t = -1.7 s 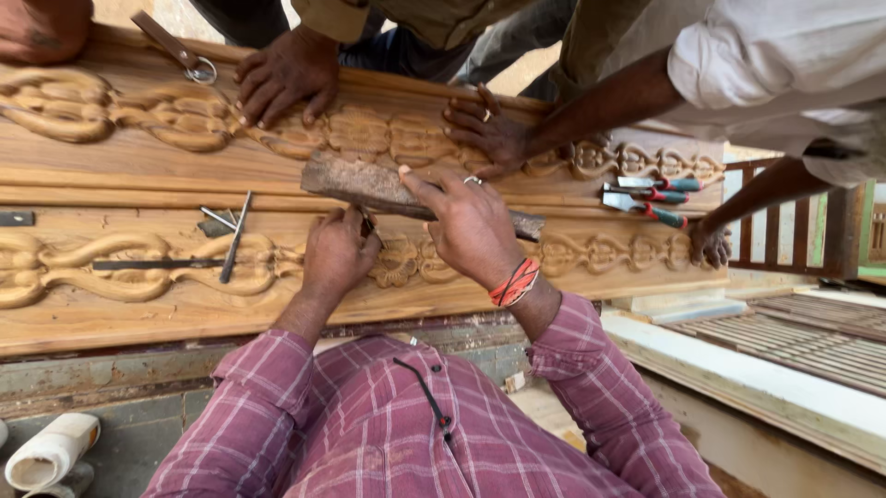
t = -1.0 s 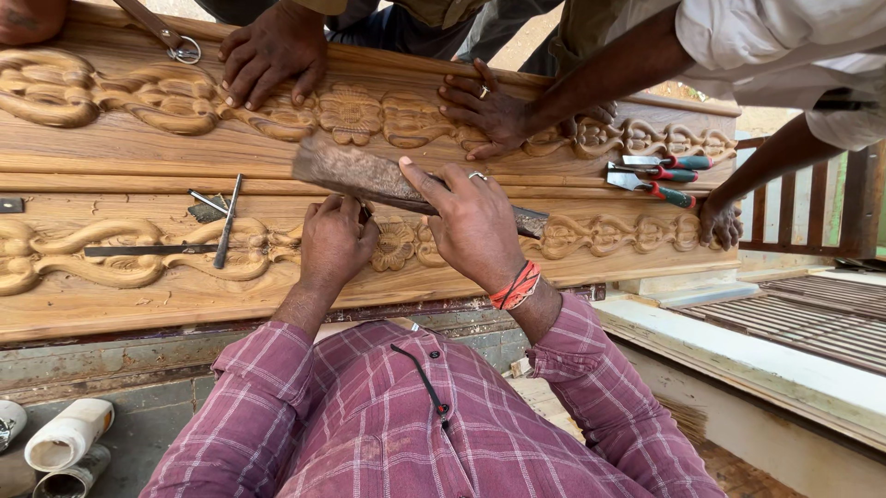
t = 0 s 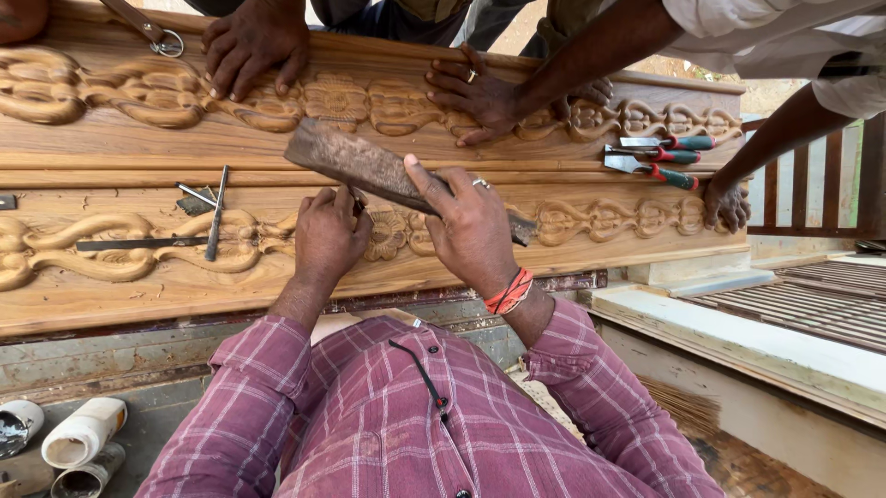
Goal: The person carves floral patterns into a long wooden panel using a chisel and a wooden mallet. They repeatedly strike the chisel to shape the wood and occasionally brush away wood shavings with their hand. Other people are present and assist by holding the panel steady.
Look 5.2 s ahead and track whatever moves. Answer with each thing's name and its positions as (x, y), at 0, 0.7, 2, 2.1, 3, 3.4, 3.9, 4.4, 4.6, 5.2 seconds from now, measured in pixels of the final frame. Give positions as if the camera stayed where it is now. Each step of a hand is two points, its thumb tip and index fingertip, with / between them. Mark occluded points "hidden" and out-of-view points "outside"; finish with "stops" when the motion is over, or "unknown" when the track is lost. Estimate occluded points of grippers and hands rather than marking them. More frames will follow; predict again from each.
dark wooden block mallet: (401, 180) (410, 179) (459, 283) (458, 284) (454, 254) (462, 256) (471, 254) (477, 251) (475, 245) (470, 244)
thin dark pointed chisel: (356, 203) (317, 211) (424, 204) (419, 207) (422, 201) (423, 200) (427, 196) (435, 192) stops
left hand: (364, 218)/(354, 207) (338, 214)/(330, 214) (460, 209)/(452, 210) (459, 209)/(451, 209) (464, 200)/(453, 204) (468, 193)/(455, 200) (467, 187)/(454, 195) (472, 173)/(460, 183) (466, 175)/(454, 185) (467, 179)/(456, 190)
right hand: (430, 219)/(408, 157) (435, 233)/(451, 166) (432, 292)/(455, 286) (432, 290)/(455, 284) (413, 263)/(455, 260) (420, 257)/(464, 262) (422, 256)/(470, 264) stops

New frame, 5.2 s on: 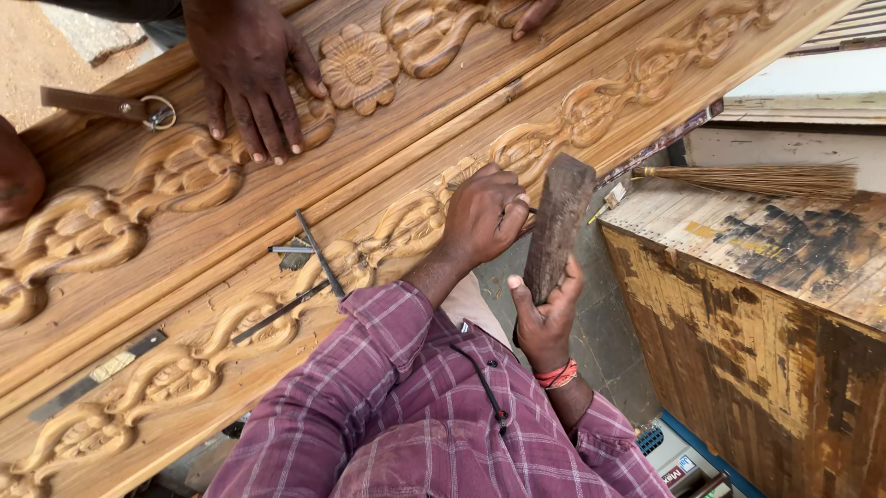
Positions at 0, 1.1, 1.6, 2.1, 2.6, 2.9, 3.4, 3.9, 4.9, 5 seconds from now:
dark wooden block mallet: (554, 241) (550, 221) (533, 234) (535, 224) (534, 224) (536, 224) (546, 219) (431, 256) (381, 276) (380, 279)
thin dark pointed chisel: (498, 199) (400, 249) (357, 290) stops
flat steel chisel: (280, 313) (280, 313) (280, 313) (280, 313) (302, 448) (281, 425) (394, 278) (389, 287) stops
left hand: (521, 200)/(515, 210) (402, 275)/(403, 256) (329, 354)/(320, 357) (310, 351)/(305, 350) (317, 388)/(313, 383) (296, 363)/(286, 357) (410, 254)/(402, 251) (407, 267)/(399, 263) stops
right hand: (517, 284)/(564, 253) (540, 268)/(568, 221) (545, 274)/(553, 219) (550, 266)/(557, 218) (556, 264)/(560, 217) (556, 264)/(559, 220) (566, 260)/(567, 202) (484, 288)/(447, 234) (443, 297)/(392, 257) (442, 300)/(390, 262)

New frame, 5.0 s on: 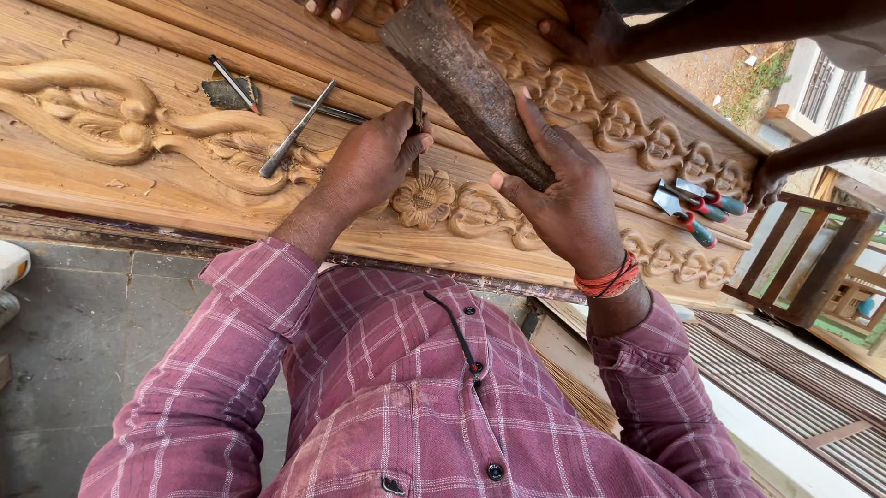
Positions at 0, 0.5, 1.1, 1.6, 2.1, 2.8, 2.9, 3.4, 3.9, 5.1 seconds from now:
dark wooden block mallet: (475, 101) (449, 102) (486, 99) (453, 108) (444, 133) (550, 153) (560, 160) (568, 189) (567, 190) (569, 212)
flat steel chisel: (417, 130) (410, 132) (371, 126) (377, 138) (381, 142) (397, 134) (407, 173) (419, 189) (394, 218) (205, 27)
left hand: (432, 135)/(418, 133) (425, 143)/(415, 136) (392, 137)/(391, 129) (397, 153)/(389, 144) (395, 154)/(382, 137) (437, 156)/(424, 155) (434, 176)/(426, 172) (452, 184)/(465, 175) (442, 213)/(464, 205) (281, 62)/(251, 41)
right hand: (489, 182)/(521, 91) (480, 181)/(497, 87) (493, 188)/(538, 93) (481, 193)/(508, 99) (464, 186)/(445, 98) (538, 224)/(587, 156) (550, 228)/(598, 167) (555, 245)/(597, 194) (558, 244)/(596, 197) (541, 246)/(587, 234)

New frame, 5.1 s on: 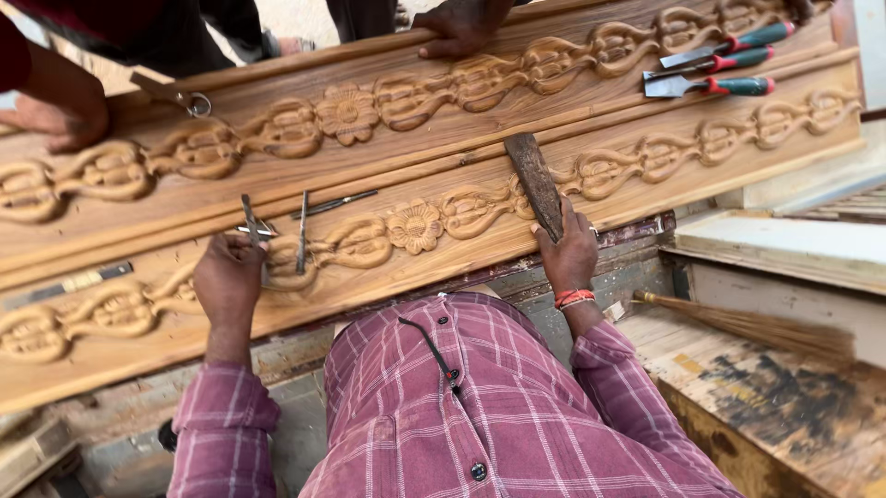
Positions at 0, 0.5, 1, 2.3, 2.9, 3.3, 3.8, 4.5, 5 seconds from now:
dark wooden block mallet: (537, 190) (555, 183) (556, 180) (552, 173) (453, 189) (307, 221) (251, 275) (286, 274) (281, 280)
thin dark pointed chisel: (334, 203) (334, 203) (334, 203) (354, 196) (350, 247) (333, 275) (334, 273) (349, 278) (352, 277)
round steel gouge: (302, 231) (329, 206) (337, 224) hidden (159, 343) stops
left hand: (264, 245)/(243, 247) (331, 221)/(319, 223) (345, 227)/(342, 221) (364, 206)/(356, 198) (352, 239)/(349, 240) (324, 274)/(318, 275) (325, 277)/(319, 279) (337, 279)/(334, 283) (339, 279)/(334, 281)
right hand: (535, 231)/(567, 197) (545, 209)/(588, 173) (545, 209)/(588, 169) (546, 215)/(579, 190) (466, 243)/(474, 215) (374, 256)/(338, 202) (334, 286)/(262, 241) (299, 272)/(240, 277) (305, 270)/(237, 277)

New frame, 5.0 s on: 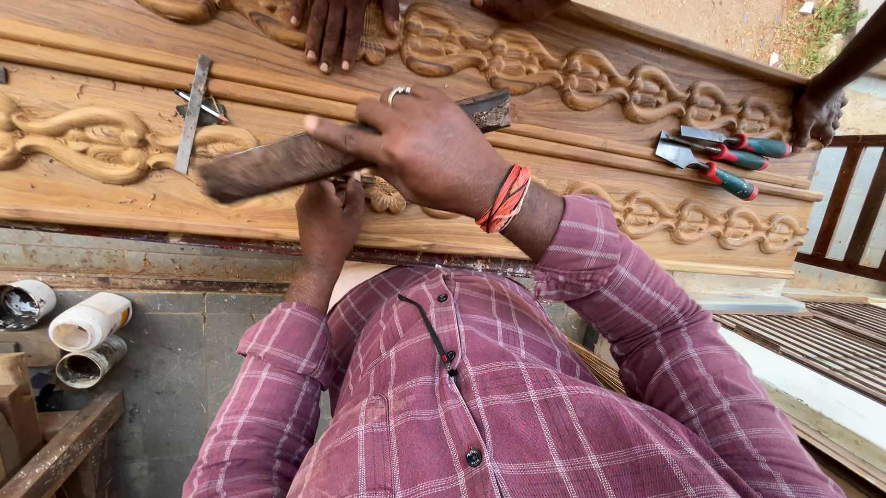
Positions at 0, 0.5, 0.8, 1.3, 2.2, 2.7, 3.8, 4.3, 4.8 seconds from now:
dark wooden block mallet: (349, 148) (347, 149) (348, 148) (354, 148) (525, 149) (530, 144) (534, 137) (528, 125) (524, 125)
thin dark pointed chisel: (339, 183) (338, 184) (337, 184) (339, 184) (337, 155) (453, 61) (480, 73) stops
left hand: (354, 179)/(344, 178) (353, 181)/(344, 176) (352, 180)/(344, 177) (354, 178)/(343, 179) (339, 149)/(332, 140) (430, 86)/(448, 68) (448, 60)/(460, 71) (452, 61)/(461, 69) (457, 61)/(467, 74)
right hand: (374, 151)/(307, 118) (379, 163)/(312, 128) (384, 160)/(316, 127) (387, 157)/(321, 121) (512, 192)/(538, 141) (511, 179)/(542, 146) (494, 152)/(538, 150) (490, 148)/(540, 141) (489, 151)/(542, 148)

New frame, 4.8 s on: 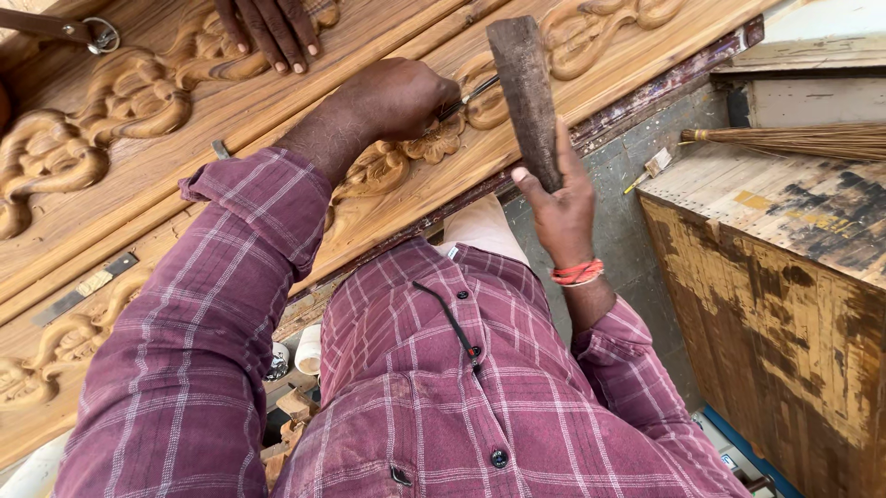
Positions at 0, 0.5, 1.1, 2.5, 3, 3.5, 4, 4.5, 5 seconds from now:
dark wooden block mallet: (530, 113) (535, 116) (529, 120) (540, 120) (402, 191) (345, 322) (367, 279) (371, 281) (378, 277)
thin dark pointed chisel: (464, 100) (472, 98) (464, 106) (367, 178) (396, 245) (405, 253) (408, 245) stops
left hand: (430, 109)/(446, 107) (435, 108)/(452, 104) (438, 112)/(451, 107) (390, 174)/(383, 172) (410, 235)/(397, 237) (406, 242)/(399, 252) (412, 234)/(403, 238) stops
right hand: (516, 168)/(566, 115) (523, 175)/(578, 122) (517, 181)/(573, 125) (531, 184)/(579, 118) (465, 225)/(425, 163) (406, 293)/(335, 308) (386, 270)/(335, 295) (392, 266)/(338, 299) (397, 268)/(342, 293)

